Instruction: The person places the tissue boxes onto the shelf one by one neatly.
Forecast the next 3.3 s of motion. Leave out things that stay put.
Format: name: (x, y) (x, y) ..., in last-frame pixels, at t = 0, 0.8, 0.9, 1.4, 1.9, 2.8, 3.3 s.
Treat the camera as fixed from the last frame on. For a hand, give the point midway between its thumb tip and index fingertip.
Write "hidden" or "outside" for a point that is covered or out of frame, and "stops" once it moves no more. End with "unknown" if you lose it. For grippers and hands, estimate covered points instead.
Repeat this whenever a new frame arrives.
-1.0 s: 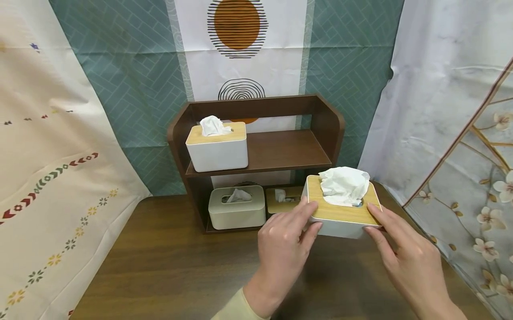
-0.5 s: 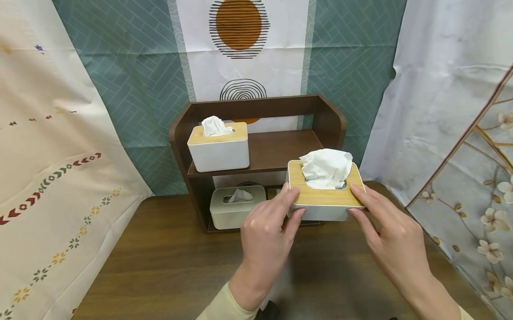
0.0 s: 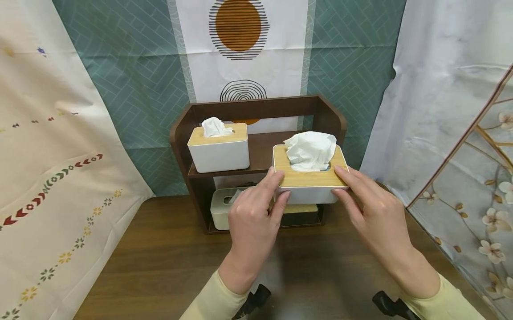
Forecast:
white tissue box with wooden lid: (309, 172) (296, 152) (295, 150) (293, 146) (293, 145) (292, 140) (292, 140)
left hand: (285, 183) (273, 157) (272, 155) (271, 150) (272, 147) stops
right hand: (332, 180) (316, 155) (315, 152) (312, 146) (311, 142) (309, 137) (310, 136)

